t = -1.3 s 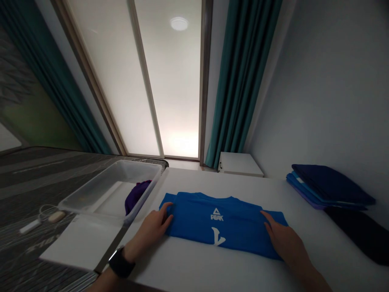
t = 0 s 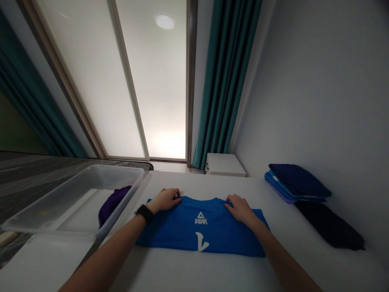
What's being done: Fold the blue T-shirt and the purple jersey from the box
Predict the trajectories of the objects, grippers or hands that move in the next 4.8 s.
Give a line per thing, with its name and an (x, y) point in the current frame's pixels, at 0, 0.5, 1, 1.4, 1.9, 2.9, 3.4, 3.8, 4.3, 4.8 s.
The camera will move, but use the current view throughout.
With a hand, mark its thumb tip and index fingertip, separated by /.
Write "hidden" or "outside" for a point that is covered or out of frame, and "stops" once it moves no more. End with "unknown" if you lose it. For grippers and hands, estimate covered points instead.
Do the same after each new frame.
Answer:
left hand: (181, 198)/(180, 197) (166, 201)/(166, 201) (159, 208)/(156, 210) (149, 236)/(149, 240) (148, 245)/(155, 244) (149, 230)/(151, 230) (165, 199)/(162, 201) (162, 202)/(164, 201) stops
right hand: (227, 203)/(227, 203) (239, 208)/(237, 206) (251, 218)/(246, 216) (257, 244)/(249, 242) (252, 251)/(244, 244) (253, 242)/(251, 240) (244, 206)/(242, 205) (241, 208)/(236, 203) (243, 209)/(240, 210) (242, 207)/(241, 205)

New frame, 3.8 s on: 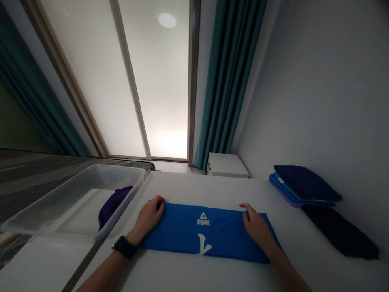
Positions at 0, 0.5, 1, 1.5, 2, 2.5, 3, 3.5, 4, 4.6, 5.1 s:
left hand: (163, 204)/(165, 203) (163, 203)/(165, 203) (161, 203)/(164, 201) (199, 209)/(200, 211) (184, 205)/(184, 207) (203, 224)/(203, 207) (179, 216)/(180, 202) (178, 216)/(179, 202) (176, 216)/(176, 202) (198, 233)/(209, 214) (190, 252)/(208, 229)
right hand: (245, 212)/(239, 206) (247, 212)/(244, 213) (246, 211)/(245, 208) (206, 218)/(207, 205) (209, 218)/(213, 204) (220, 220)/(226, 206) (230, 223)/(239, 209) (230, 223)/(239, 209) (227, 211)/(232, 197) (223, 220)/(232, 206) (220, 223)/(230, 208)

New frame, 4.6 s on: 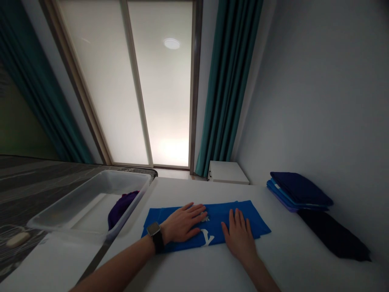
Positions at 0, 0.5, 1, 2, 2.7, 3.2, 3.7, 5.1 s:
left hand: (200, 232)/(209, 215) (193, 249)/(209, 228) (199, 249)/(210, 225) (202, 244)/(207, 221) (208, 243)/(207, 217) (203, 224)/(205, 210) (199, 204)/(201, 194) outside/(183, 291)
right hand: (223, 223)/(231, 210) (220, 225)/(229, 212) (218, 216)/(223, 204) (205, 213)/(208, 201) (203, 211)/(204, 198) (204, 217)/(204, 203) (189, 261)/(190, 228) outside

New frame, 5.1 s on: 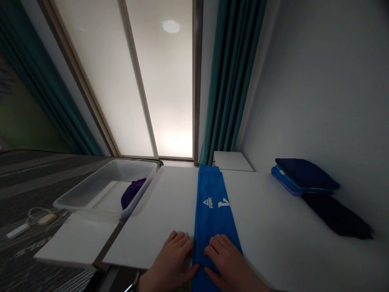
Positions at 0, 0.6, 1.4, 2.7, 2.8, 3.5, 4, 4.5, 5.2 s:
left hand: (194, 266)/(191, 258) (192, 268)/(194, 270) (191, 263)/(190, 272) (188, 281)/(207, 270) (192, 278)/(207, 270) (201, 262)/(199, 270) (202, 224)/(202, 233) (204, 204)/(201, 203) (198, 237)/(201, 228)
right hand: (206, 268)/(206, 260) (203, 263)/(198, 257) (199, 262)/(198, 263) (256, 287)/(229, 264) (254, 286)/(230, 265) (242, 284)/(230, 275) (232, 239)/(227, 238) (227, 212)/(226, 203) (229, 233)/(226, 220)

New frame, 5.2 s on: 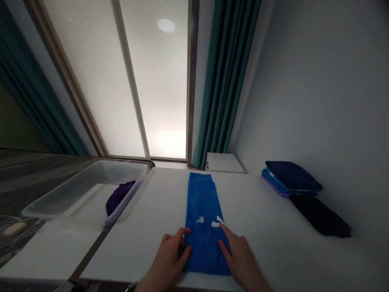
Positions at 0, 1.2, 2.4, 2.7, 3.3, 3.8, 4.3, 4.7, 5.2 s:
left hand: (189, 244)/(192, 234) (189, 218)/(189, 218) (187, 239)/(189, 235) (186, 242)/(189, 238) (185, 223)/(187, 219) (188, 214)/(191, 211) (187, 210)/(189, 207) (204, 235)/(206, 213) (204, 237)/(205, 214)
right hand: (221, 238)/(218, 224) (218, 222)/(213, 210) (227, 255)/(217, 241) (227, 256)/(217, 241) (220, 229)/(218, 217) (217, 220)/(211, 209) (216, 216)/(209, 208) (218, 219)/(211, 206) (204, 231)/(205, 213)

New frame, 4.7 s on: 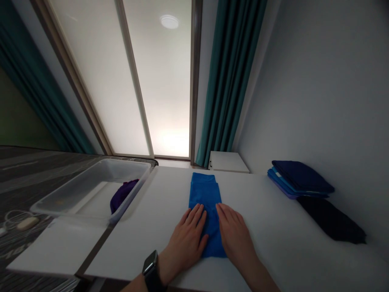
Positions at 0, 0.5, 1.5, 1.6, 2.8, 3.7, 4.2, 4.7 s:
left hand: (207, 236)/(209, 214) (206, 238)/(208, 215) (194, 212)/(193, 213) (194, 212)/(194, 212) (196, 211)/(195, 209) (196, 182)/(192, 186) (195, 181)/(194, 184) (192, 181)/(193, 183)
right hand: (221, 220)/(214, 206) (207, 231)/(207, 213) (215, 213)/(215, 213) (215, 214)/(215, 212) (216, 211)/(210, 205) (193, 235)/(190, 217) (192, 237)/(189, 217) (190, 239)/(188, 217)

